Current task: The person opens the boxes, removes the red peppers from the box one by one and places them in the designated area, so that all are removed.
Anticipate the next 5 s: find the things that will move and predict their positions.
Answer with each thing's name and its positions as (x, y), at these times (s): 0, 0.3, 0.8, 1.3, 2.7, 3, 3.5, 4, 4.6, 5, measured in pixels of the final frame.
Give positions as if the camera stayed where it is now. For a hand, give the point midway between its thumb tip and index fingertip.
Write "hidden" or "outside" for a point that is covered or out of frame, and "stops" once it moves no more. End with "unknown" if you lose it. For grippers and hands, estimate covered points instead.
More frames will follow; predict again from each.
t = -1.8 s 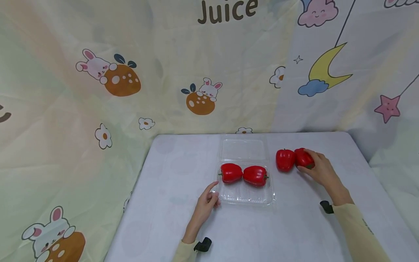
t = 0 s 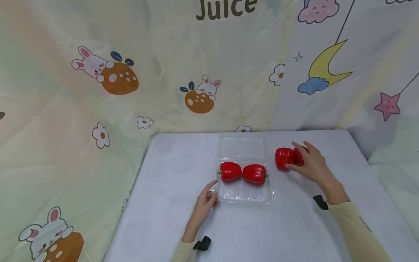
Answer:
red bell pepper: (230, 171) (230, 171) (230, 171) (230, 171) (230, 174) (231, 172) (235, 167) (248, 157) (268, 148) (290, 141)
right hand: (293, 156) (281, 158) (252, 170) (233, 178) (229, 179) (231, 177) (236, 169) (250, 159) (271, 149) (291, 142)

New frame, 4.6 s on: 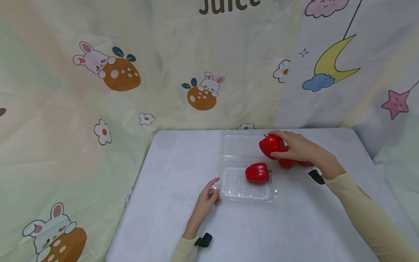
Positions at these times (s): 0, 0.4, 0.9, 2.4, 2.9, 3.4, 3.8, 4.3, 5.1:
red bell pepper: (272, 146) (294, 140) (322, 137) hidden (327, 153) stops
right hand: (274, 147) (295, 140) (325, 137) unknown

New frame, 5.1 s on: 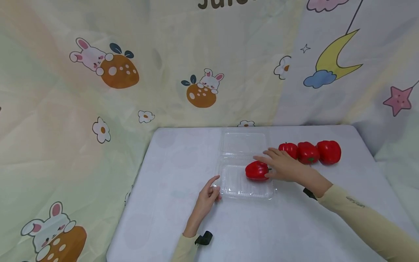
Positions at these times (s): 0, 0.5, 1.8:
right hand: (265, 170) (255, 181) (250, 180)

